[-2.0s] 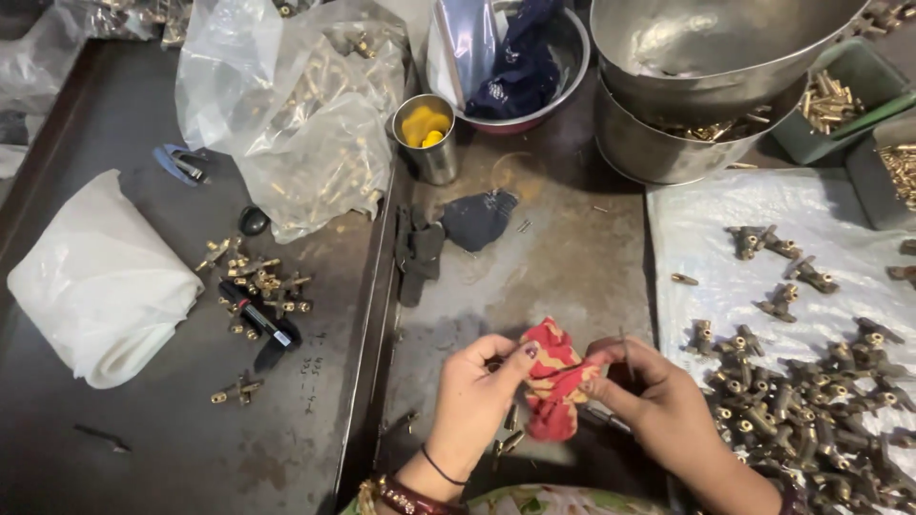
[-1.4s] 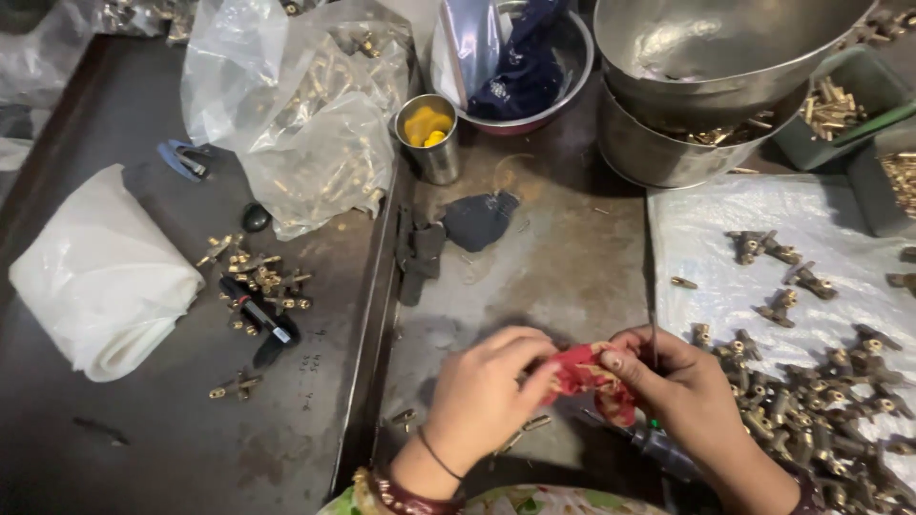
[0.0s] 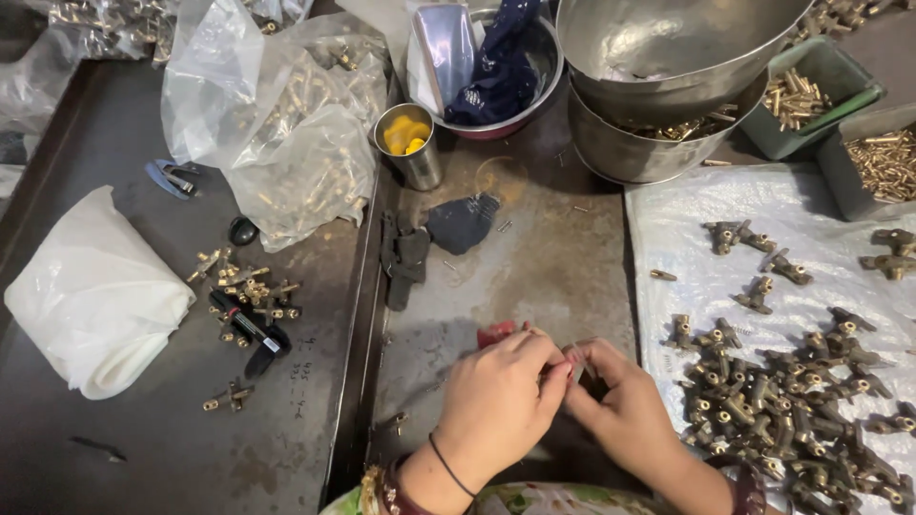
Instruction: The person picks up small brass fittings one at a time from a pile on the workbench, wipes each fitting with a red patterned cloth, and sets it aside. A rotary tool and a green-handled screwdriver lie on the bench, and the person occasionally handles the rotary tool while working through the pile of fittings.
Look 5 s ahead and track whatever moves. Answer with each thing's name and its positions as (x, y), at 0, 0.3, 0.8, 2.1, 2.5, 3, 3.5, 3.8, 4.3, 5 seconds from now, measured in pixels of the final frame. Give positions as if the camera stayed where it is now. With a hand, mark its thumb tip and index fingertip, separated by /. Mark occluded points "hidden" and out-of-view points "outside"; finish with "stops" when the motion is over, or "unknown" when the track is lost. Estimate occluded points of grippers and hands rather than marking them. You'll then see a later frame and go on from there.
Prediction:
red patterned cloth: (501, 335) (560, 391) (536, 378) (547, 376) (551, 367) (550, 368) (553, 400) (548, 388) (558, 396) (542, 370)
green-handled screwdriver: (581, 369) (624, 374) (637, 373) (621, 382) hidden hidden hidden hidden (612, 402) (601, 364)
brass valve fitting: hidden hidden hidden (507, 383) (507, 384) (507, 386) (501, 371) (507, 370) (515, 369) (511, 355)
left hand: (564, 366)/(550, 365) (549, 368)/(549, 364) (535, 362)/(540, 377) (544, 379)/(555, 352) (532, 364)/(550, 358) (542, 370)/(548, 359) (542, 363)/(542, 365) (546, 355)/(552, 363) (554, 361)/(554, 361) (550, 343)/(551, 354)
right hand: (562, 384)/(566, 368) (596, 375)/(587, 362) (623, 362)/(601, 343) (592, 388)/(578, 370) (594, 382)/(587, 365) (587, 379)/(566, 338) (574, 370)/(564, 366) (572, 369)/(579, 354) (594, 352)/(559, 360) (565, 358)/(574, 348)

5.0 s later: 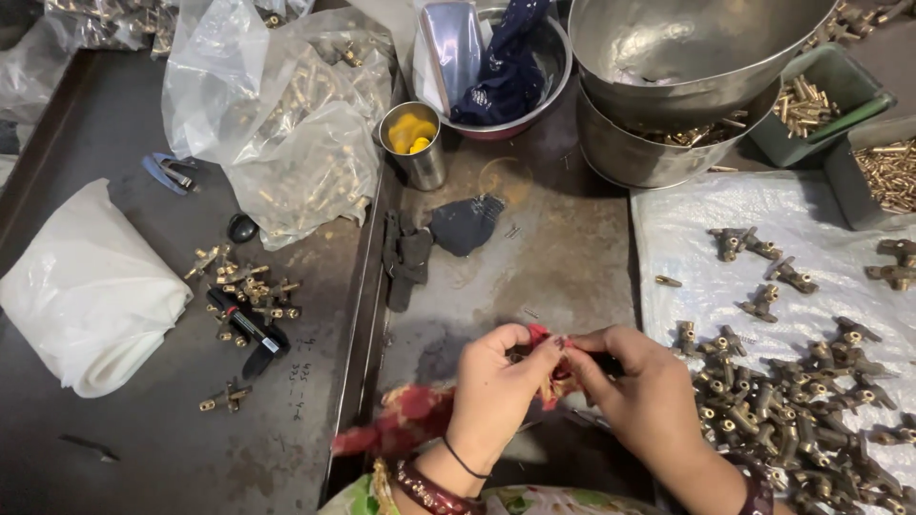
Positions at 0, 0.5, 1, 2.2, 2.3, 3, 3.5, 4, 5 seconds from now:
red patterned cloth: (547, 369) (556, 376) (547, 335) (536, 403) (546, 408) (512, 328) (550, 451) (548, 386) (543, 426)
brass valve fitting: (515, 353) hidden hidden hidden hidden (516, 360) (546, 426) (540, 412) (528, 382)
left hand: (555, 342)/(556, 353) (547, 338)/(557, 339) (543, 333)/(548, 345) (491, 327)/(510, 265) (519, 345)/(523, 272) (501, 321)/(515, 380) (532, 367)/(520, 406) (533, 338)/(538, 361) (515, 354)/(527, 364)
right hand: (571, 358)/(579, 347) (587, 356)/(568, 357) (562, 364)/(573, 338) (583, 412)/(572, 384) (578, 414)/(570, 389) (614, 409)/(562, 346) (577, 460)/(576, 460) (572, 418)/(579, 392) (566, 407)/(556, 405)

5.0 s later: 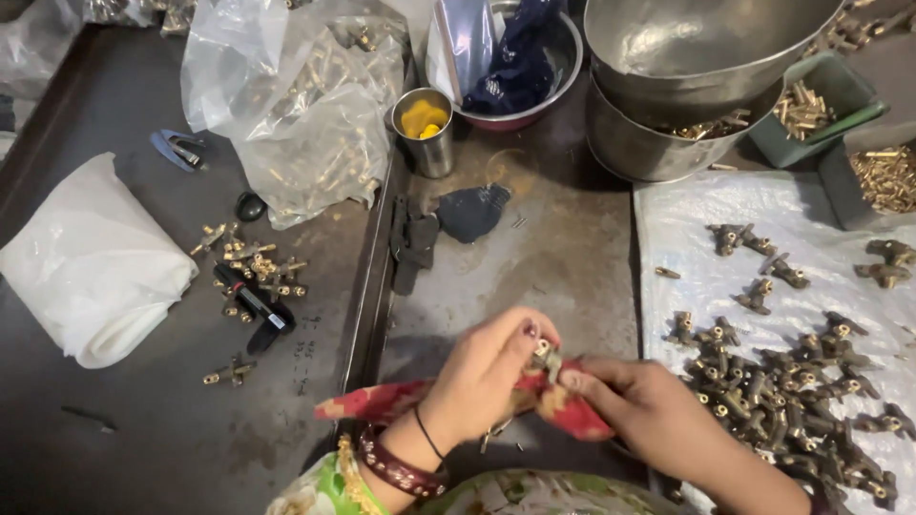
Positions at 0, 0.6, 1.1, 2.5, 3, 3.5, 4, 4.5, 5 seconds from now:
red patterned cloth: (555, 403) (582, 401) (570, 394) (545, 390) (552, 342) (565, 349) (474, 326) (548, 454) (555, 373)
brass valve fitting: (544, 358) (559, 375) hidden (461, 322) (515, 353) (542, 365) (550, 367) (543, 403) (494, 323)
left hand: (534, 329)/(542, 341) (564, 333)/(556, 334) (553, 332)/(536, 366) (445, 290)/(473, 328) (504, 325)/(518, 354) (534, 342)/(525, 366) (542, 337)/(539, 378) (554, 352)/(536, 370) (473, 283)/(508, 326)
right hand: (576, 387)/(564, 386) (586, 384)/(571, 415) (565, 400)/(551, 417) (617, 393)/(588, 393) (622, 407)/(613, 353) (615, 405)/(592, 350) (611, 400)/(568, 338) (580, 446)/(551, 441) (618, 377)/(593, 353)

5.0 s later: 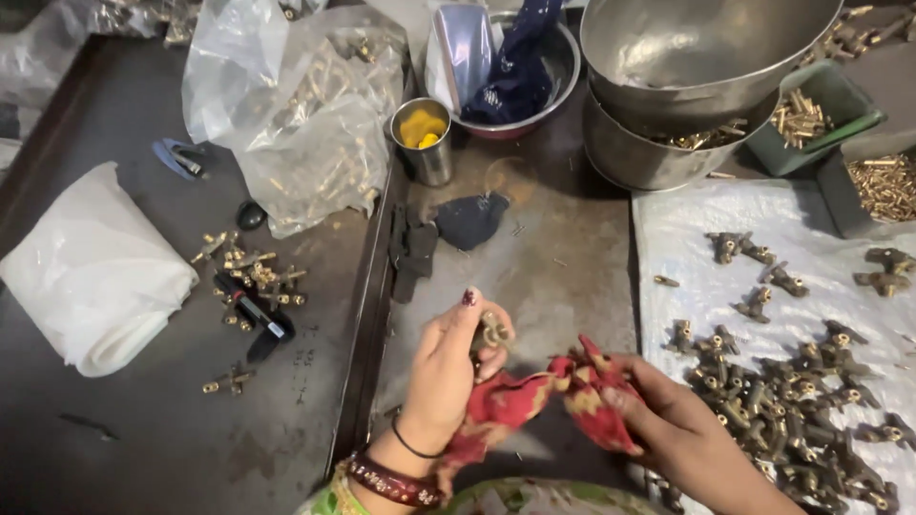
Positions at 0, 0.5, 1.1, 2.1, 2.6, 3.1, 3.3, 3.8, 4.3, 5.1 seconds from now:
red patterned cloth: (551, 389) (505, 322) (505, 322) (505, 322) (526, 344) (563, 353) (561, 353) (565, 356) (540, 330) (530, 355)
brass valve fitting: (491, 335) (526, 367) (566, 362) (538, 366) hidden hidden hidden hidden hidden (569, 366)
small brass pin: (666, 280) (656, 282) (583, 336) (617, 324) (560, 355) hidden hidden hidden (582, 337) (590, 325)
left hand: (470, 294)/(505, 338) (543, 380)/(547, 366) (566, 377)/(570, 351) (565, 380)/(558, 365) (507, 363)/(502, 352) (549, 356)/(556, 340) (554, 350)/(559, 340) (551, 345)/(559, 345) (537, 355)/(530, 339) (567, 382)/(580, 341)
right hand: (614, 389)/(589, 364) (652, 316)/(650, 290) (601, 352)/(593, 333) (634, 335)/(627, 307) (578, 371)/(574, 358) (570, 356)/(562, 352) (570, 360)/(565, 355) (573, 364)/(570, 359) (601, 352)/(592, 339) (622, 371)/(611, 336)

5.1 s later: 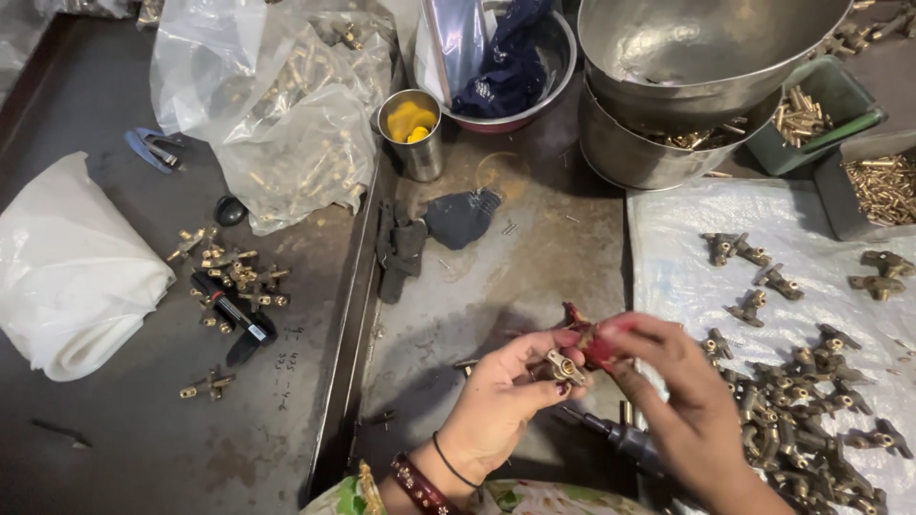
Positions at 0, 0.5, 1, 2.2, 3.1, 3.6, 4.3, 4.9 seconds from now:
red patterned cloth: (587, 340) (587, 340) (587, 340) (587, 340) (587, 340) (587, 340) (587, 340) (503, 351)
brass valve fitting: (564, 370) (549, 372) (704, 225) hidden hidden hidden hidden (699, 302)
left hand: (562, 388)/(576, 344) (571, 399)/(586, 351) (499, 378)/(499, 347) (466, 452)/(465, 441) (477, 416)/(477, 410) (464, 411)/(471, 402) (462, 412)/(463, 402) (491, 430)/(485, 423)
right hand: (619, 377)/(608, 341) (567, 393)/(570, 367) (713, 227)/(723, 224) (658, 431)/(655, 412) (717, 212)/(749, 219) (698, 288)/(709, 277) (694, 313)/(701, 299) (526, 363)/(519, 349)

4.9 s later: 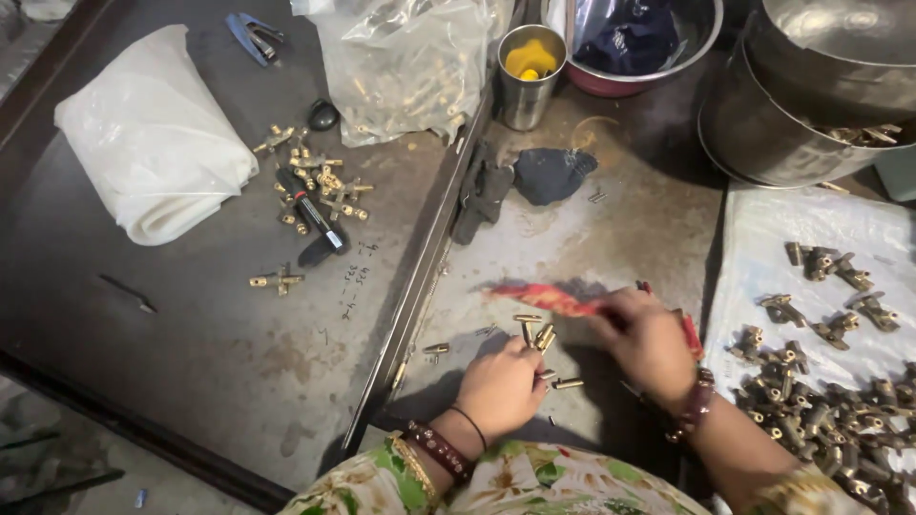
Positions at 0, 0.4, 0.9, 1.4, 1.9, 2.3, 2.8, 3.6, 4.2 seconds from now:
red patterned cloth: (587, 305) (600, 345) (640, 331) (630, 333) (621, 335) (635, 335) (639, 328) (620, 338) (630, 329)
left hand: (541, 384)/(535, 376) (582, 352)/(588, 344) (613, 335)/(612, 349) (665, 354)/(657, 344) (610, 328)/(615, 334) (614, 311)/(615, 334) (618, 329)/(618, 358) (615, 309)/(617, 338) (610, 311)/(620, 337)
right hand: (591, 327)/(587, 312) (622, 364)/(629, 359) (630, 348)/(632, 340) (645, 336)/(637, 336) (631, 342)/(630, 338) (653, 338)/(647, 335) (638, 359)/(640, 347) (634, 320)/(633, 322) (641, 329)/(645, 305)

